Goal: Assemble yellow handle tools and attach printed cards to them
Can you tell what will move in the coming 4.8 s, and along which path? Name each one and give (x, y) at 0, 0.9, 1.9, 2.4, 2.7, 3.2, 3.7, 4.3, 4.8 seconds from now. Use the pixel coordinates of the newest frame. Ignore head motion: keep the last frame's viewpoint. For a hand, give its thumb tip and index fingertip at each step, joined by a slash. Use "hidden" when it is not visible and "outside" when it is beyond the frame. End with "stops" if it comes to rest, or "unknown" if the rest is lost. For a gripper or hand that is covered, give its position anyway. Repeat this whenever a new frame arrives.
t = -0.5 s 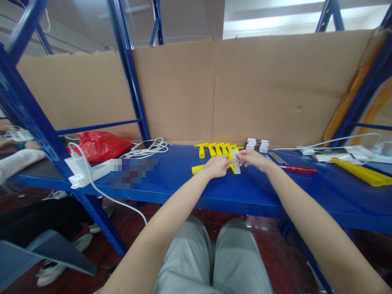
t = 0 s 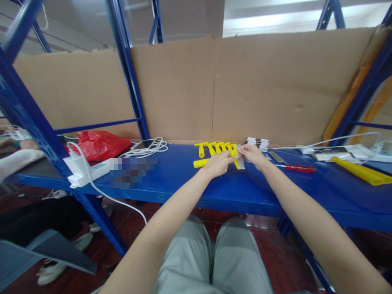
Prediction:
metal scraper blade: (241, 158) (233, 152) (234, 158) stops
yellow clamp plate: hidden hidden (251, 154) (251, 154) (251, 154) (251, 154) (253, 153) (249, 150) (243, 151)
left hand: (228, 161)/(240, 156) (223, 158)/(232, 153) (227, 161)/(232, 156) stops
right hand: (234, 147)/(240, 153) (232, 160)/(235, 160) (258, 156)/(256, 157) (252, 157)/(256, 155) (256, 157)/(256, 156) (254, 158)/(256, 155) (257, 157)/(260, 155) (258, 140)/(255, 141) (246, 146)/(245, 146)

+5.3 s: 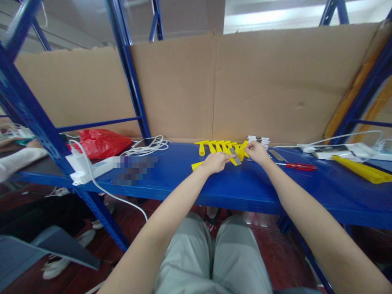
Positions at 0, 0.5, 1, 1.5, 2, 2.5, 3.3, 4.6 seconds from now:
yellow clamp plate: (243, 149) (243, 147) (244, 147) (240, 149) (236, 153) (235, 157) stops
right hand: (246, 149)/(245, 149) (247, 149)/(246, 149) (245, 146)/(246, 145) (241, 147)/(245, 142) (236, 150)/(239, 146) (234, 152)/(235, 149) (234, 153)/(235, 150) (263, 157)/(258, 156)

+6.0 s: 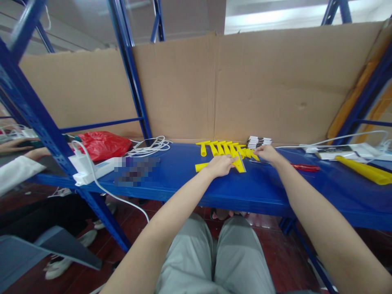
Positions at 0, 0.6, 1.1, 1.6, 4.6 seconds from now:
yellow scraper handle: (202, 167) (203, 166) (203, 166) (204, 165) (212, 176)
yellow clamp plate: (239, 163) (241, 165) (241, 165) (242, 164) (227, 154)
right hand: (252, 153)/(252, 154) (239, 155)/(239, 157) (240, 154)/(240, 156) (238, 154)/(238, 149) (272, 157)/(272, 154)

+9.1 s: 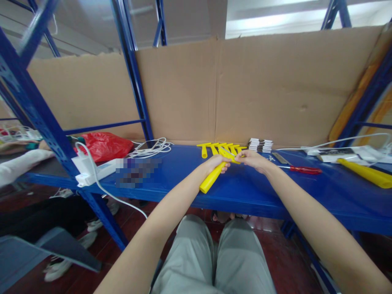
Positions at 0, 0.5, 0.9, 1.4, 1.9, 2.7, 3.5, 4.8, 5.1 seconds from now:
yellow scraper handle: (211, 178) (211, 177) (211, 178) (211, 177) (212, 177) (211, 177) (211, 176) (207, 173) (206, 171)
yellow clamp plate: (228, 155) (228, 152) (228, 152) (227, 151) (228, 151) (228, 152) (225, 149) (221, 147) (222, 143)
left hand: (230, 161)/(231, 161) (232, 159)/(231, 159) (232, 160)/(231, 159) (232, 158)/(230, 157) (232, 158)/(231, 158) (232, 159)/(232, 159) (230, 156)/(228, 156) (222, 155)/(223, 157) (226, 149)/(220, 153)
right hand: (236, 159)/(236, 160) (233, 157)/(237, 153) (234, 159)/(236, 153) (233, 154)/(236, 151) (232, 155)/(236, 151) (233, 157)/(237, 151) (233, 152)/(236, 153) (234, 151)/(231, 153) (239, 145)/(236, 146)

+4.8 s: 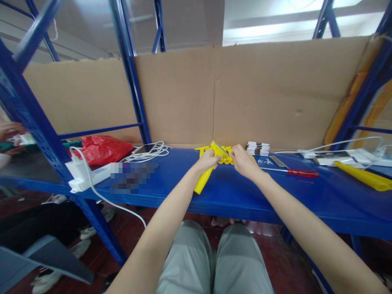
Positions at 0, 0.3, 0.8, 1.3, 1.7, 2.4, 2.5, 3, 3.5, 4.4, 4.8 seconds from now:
metal scraper blade: (221, 149) (221, 142) (221, 140) (221, 140) (220, 139) (220, 139) (220, 139) (221, 142) (223, 144) hidden hidden
red-handled screwdriver: (288, 172) (288, 172) (288, 172) (288, 172) (288, 172) (288, 172) (288, 172) (288, 172) (288, 172) (288, 172) (285, 162)
left hand: (220, 159)/(221, 161) (224, 153)/(218, 157) (226, 150)/(216, 157) (226, 151)/(215, 160) (225, 150)/(215, 159) (225, 152)/(215, 159) (224, 152)/(215, 159) (225, 154)/(219, 160) (224, 157)/(223, 160) (217, 160)/(218, 160) (216, 160)/(216, 159)
right hand: (232, 155)/(229, 157) (237, 148)/(234, 150) (237, 147)/(233, 149) (233, 150)/(230, 151) (232, 150)/(229, 152) (233, 150)/(230, 152) (232, 150)/(229, 152) (230, 151)/(228, 154) (226, 152)/(233, 151) unknown

